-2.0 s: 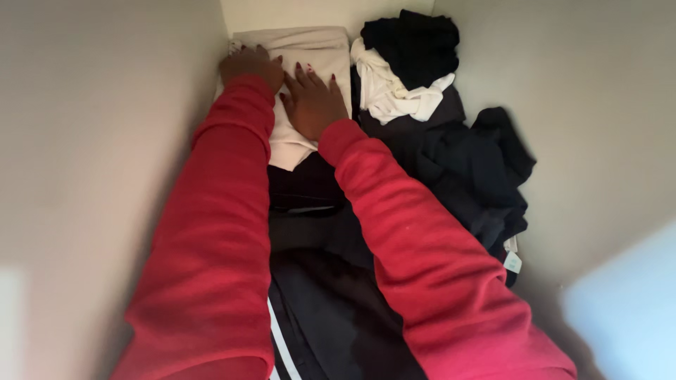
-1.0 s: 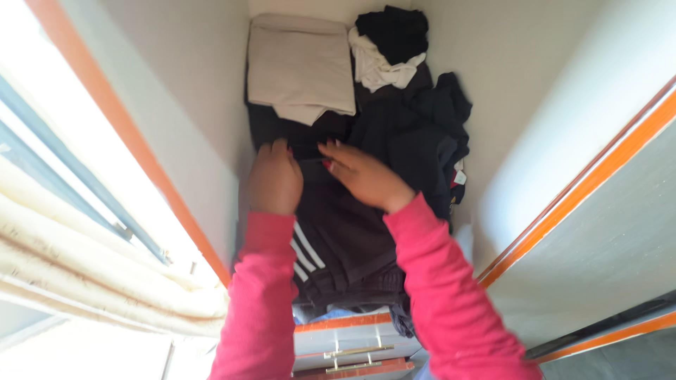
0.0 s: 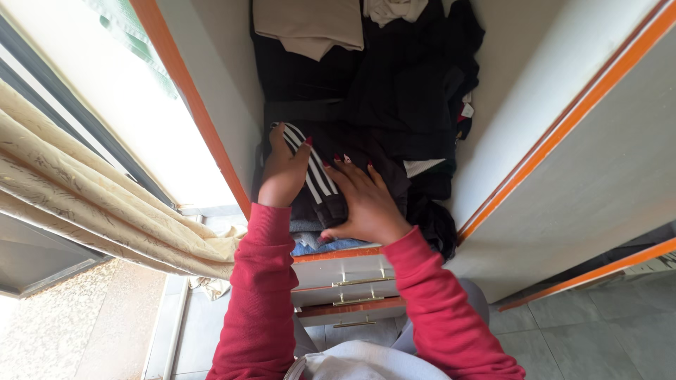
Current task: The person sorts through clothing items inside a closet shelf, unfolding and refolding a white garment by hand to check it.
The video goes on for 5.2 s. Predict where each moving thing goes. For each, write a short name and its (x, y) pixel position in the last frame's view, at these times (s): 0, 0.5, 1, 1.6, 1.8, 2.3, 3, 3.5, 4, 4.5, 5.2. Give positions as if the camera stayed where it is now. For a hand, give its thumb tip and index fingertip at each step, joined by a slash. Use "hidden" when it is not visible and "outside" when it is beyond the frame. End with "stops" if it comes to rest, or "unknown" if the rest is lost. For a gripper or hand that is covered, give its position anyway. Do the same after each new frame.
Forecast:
black track pants with white stripes: (333, 174) (330, 178) (331, 171) (321, 180) (321, 179) (338, 176) (323, 177) (297, 49) outside outside outside
left hand: (305, 143)/(277, 125) (290, 178)/(278, 163) (289, 167)/(308, 153) (302, 189)/(318, 177) (302, 191)/(316, 181) (277, 111)/(300, 99) (270, 169)/(292, 154) (271, 54)/(303, 16) outside outside outside
right hand: (321, 240)/(327, 169) (322, 228)/(319, 181) (325, 165)/(330, 148) (298, 207)/(301, 185) (283, 231)/(304, 188) (358, 177)/(351, 159) (271, 216)/(290, 164) (307, 36)/(309, 13) outside outside outside

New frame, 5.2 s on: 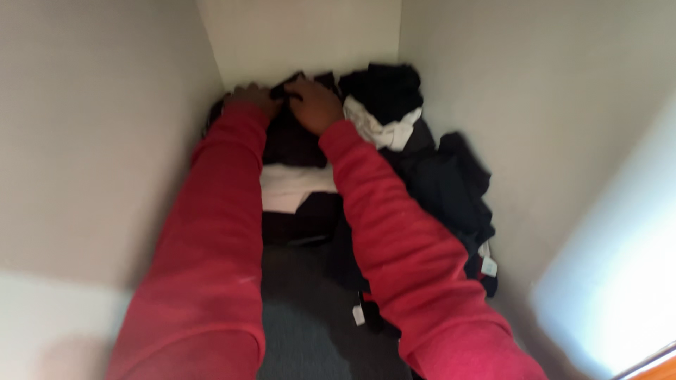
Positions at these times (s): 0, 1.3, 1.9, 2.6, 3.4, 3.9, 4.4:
black track pants with white stripes: (285, 121) (279, 112) (274, 98) (257, 196) stops
navy blue garment: (444, 201) (444, 201) (444, 201) (444, 201) (444, 201) (444, 201) (419, 312)
left hand: (284, 102)/(265, 96) (270, 104)/(264, 91) (264, 115)/(260, 117) (299, 364)/(279, 320) (309, 371)/(287, 334) (304, 373)/(284, 335) outside/(283, 344)
right hand: (292, 98)/(288, 87) (279, 111)/(283, 95) (290, 109)/(288, 100) (318, 372)/(310, 326) outside/(338, 373) outside (386, 339)/(383, 302)

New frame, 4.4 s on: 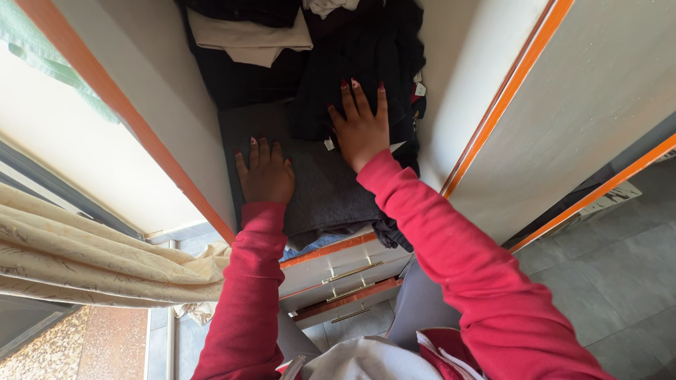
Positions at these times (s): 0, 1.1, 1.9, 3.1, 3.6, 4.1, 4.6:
navy blue garment: (349, 95) (305, 173) (365, 92) (338, 180) (331, 178) (331, 187) (337, 184)
left hand: (286, 160)/(274, 142) (248, 169)/(266, 151) (298, 71)/(336, 51) (293, 166)/(274, 153) (284, 138)/(294, 145) (295, 171)/(289, 154) (287, 166)/(276, 158)
right hand: (334, 128)/(332, 104) (379, 134)/(372, 123) (406, 134)/(377, 123) (394, 169)/(372, 159) (385, 163)/(358, 152) (378, 176)/(355, 167) (396, 163)/(362, 156)

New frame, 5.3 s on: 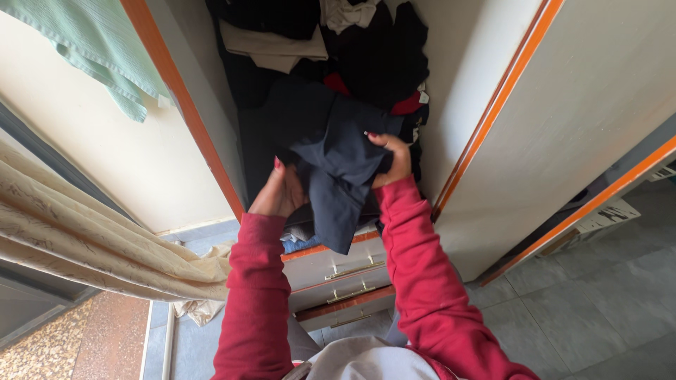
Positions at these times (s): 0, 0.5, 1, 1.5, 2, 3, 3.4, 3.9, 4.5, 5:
navy blue garment: (327, 153) (331, 129) (305, 155) (299, 157) (288, 136) (261, 146) stops
charcoal black garment: (382, 61) (382, 61) (382, 61) (382, 61) (382, 61) (368, 49) (365, 49) (293, 95) (346, 130) (299, 176)
left hand: (272, 166)/(300, 151) (283, 164)/(285, 152) (253, 147)/(293, 124) (252, 147)/(264, 138) (255, 119)/(236, 103) (296, 149)/(285, 133) (292, 149)/(282, 133) (248, 121)/(294, 113) (297, 142)/(294, 135) (240, 156)/(237, 142)
right hand: (355, 169)/(374, 142) (384, 118)/(380, 112) (333, 191)/(319, 145) (340, 137)/(329, 137) (308, 134)/(314, 139) (346, 90)/(359, 72) (370, 33)/(379, 29) (354, 143)/(360, 95) (404, 108)/(392, 101) (331, 147)/(325, 134)

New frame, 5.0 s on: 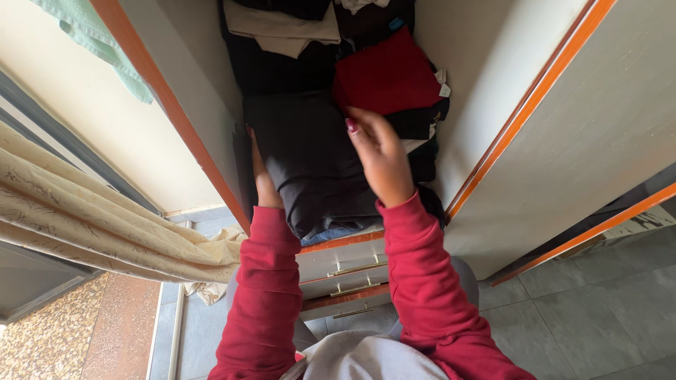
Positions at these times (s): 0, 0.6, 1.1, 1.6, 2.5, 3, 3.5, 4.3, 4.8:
charcoal black garment: (315, 164) (371, 168) (305, 136) (313, 142) (330, 145) stops
bundle of black and white clothes: (364, 4) (364, 4) (364, 4) (364, 4) (364, 4) (364, 4) (364, 4) (364, 4) outside
left hand: (252, 136)/(249, 120) (309, 122)/(326, 115) (283, 128)/(268, 105) (310, 102)/(297, 78) (312, 108)/(308, 87) (309, 104)/(309, 81) (363, 66)/(341, 63) (365, 71)/(339, 64) outside
right hand: (351, 131)/(344, 115) (414, 148)/(407, 148) (327, 110)/(325, 125) (331, 117)/(327, 129) (319, 116)/(319, 98) (345, 130)/(341, 113) (402, 153)/(395, 148) outside/(359, 1) (405, 3)/outside

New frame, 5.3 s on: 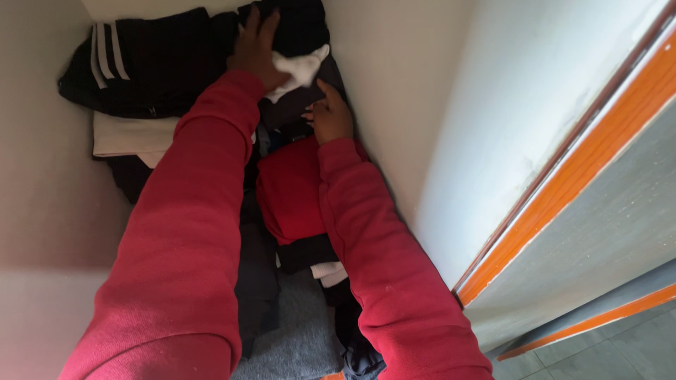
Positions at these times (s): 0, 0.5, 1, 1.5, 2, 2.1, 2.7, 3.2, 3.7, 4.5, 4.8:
bundle of black and white clothes: (285, 51) (281, 39) (287, 32) outside (178, 217) (182, 264) (240, 267) stops
dark gray-brown folded garment: (301, 100) (301, 100) (301, 100) (301, 100) (301, 100) (301, 100) (301, 100) (301, 100) (301, 100) (249, 41) (247, 40)
left hand: (290, 80)/(275, 16) (286, 66)/(277, 10) (282, 50)/(279, 25) (263, 0)/outside (150, 242)/(150, 188) (157, 277)/(163, 235) (266, 62)/(264, 61) (292, 54)/(284, 48) (239, 35)/(240, 37) (254, 62)/(249, 63) (274, 85)/(270, 98)
right hand: (318, 104)/(317, 79) (318, 105)/(315, 87) (324, 103)/(318, 85) (320, 105)/(307, 112) (303, 108)/(296, 110) (300, 109)/(296, 109) (281, 120)/(289, 87) (292, 128)/(295, 93) (273, 130)/(287, 84) (292, 54)/(296, 56) (298, 48)/(311, 57)

